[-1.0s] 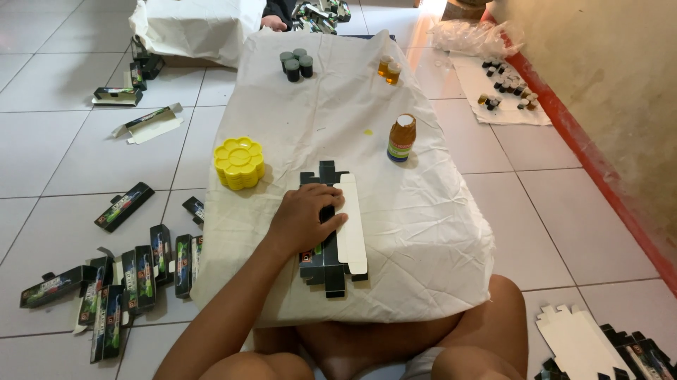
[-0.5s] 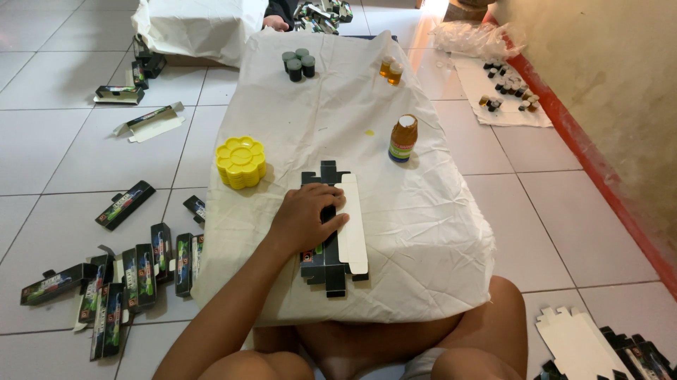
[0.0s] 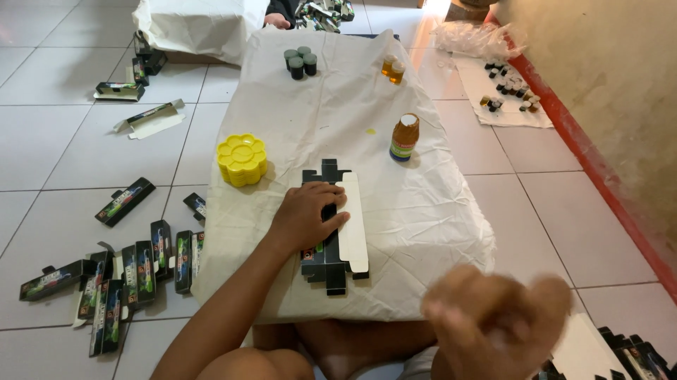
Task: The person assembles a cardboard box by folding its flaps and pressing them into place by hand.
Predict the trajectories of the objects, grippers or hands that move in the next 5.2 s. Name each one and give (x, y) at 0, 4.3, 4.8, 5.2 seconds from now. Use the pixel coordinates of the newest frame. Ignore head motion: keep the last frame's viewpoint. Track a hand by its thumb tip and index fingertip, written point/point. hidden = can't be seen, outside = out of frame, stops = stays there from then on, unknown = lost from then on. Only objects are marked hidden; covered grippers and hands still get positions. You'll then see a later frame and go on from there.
right hand: (446, 329)/(516, 315) (449, 354)/(463, 378) (400, 245)/(404, 251) (343, 207)/(344, 204)

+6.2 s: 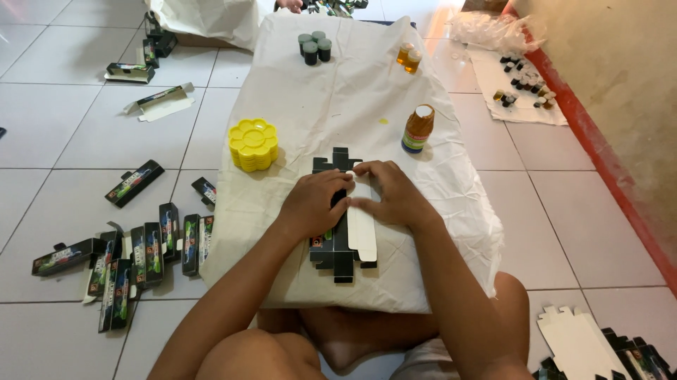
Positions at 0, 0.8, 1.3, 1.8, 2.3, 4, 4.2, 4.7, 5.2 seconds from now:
left hand: (351, 199)/(351, 189) (350, 198)/(352, 190) (351, 197)/(350, 189) (350, 198)/(351, 190) (348, 198)/(353, 188) (343, 199)/(352, 178) (358, 198)/(364, 176) unknown
right hand: (350, 205)/(356, 171) (359, 201)/(359, 175) (352, 212)/(359, 175) (351, 213)/(360, 176) (350, 210)/(357, 171) (352, 209)/(356, 174) (353, 216)/(357, 180) (346, 220)/(352, 183) (351, 208)/(354, 182)

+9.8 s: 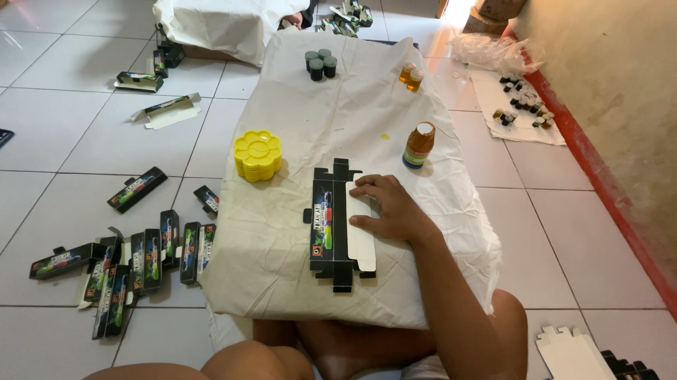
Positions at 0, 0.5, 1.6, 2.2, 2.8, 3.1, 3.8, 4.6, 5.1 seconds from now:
right hand: (351, 220)/(351, 194) (356, 223)/(353, 195) (358, 234)/(365, 203) (351, 222)/(360, 201) (349, 223)/(357, 200) (346, 237)/(356, 197) (346, 241)/(356, 197) (353, 231)/(360, 200) (353, 225)/(359, 199)

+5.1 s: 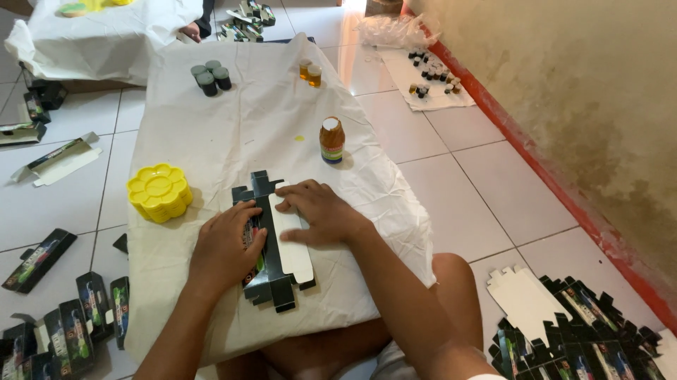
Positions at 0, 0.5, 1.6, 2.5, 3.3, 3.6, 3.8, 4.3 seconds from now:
right hand: (280, 239)/(283, 210) (280, 264)/(280, 211) (279, 269)/(279, 211) (278, 245)/(284, 209) (275, 234)/(281, 209) (275, 246)/(281, 210) (274, 255)/(280, 209) (276, 261)/(280, 210)

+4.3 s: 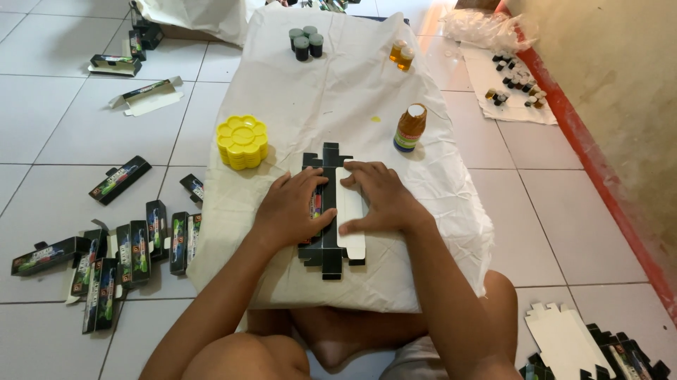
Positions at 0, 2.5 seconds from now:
flat black and white cardboard box: (332, 210) (333, 195)

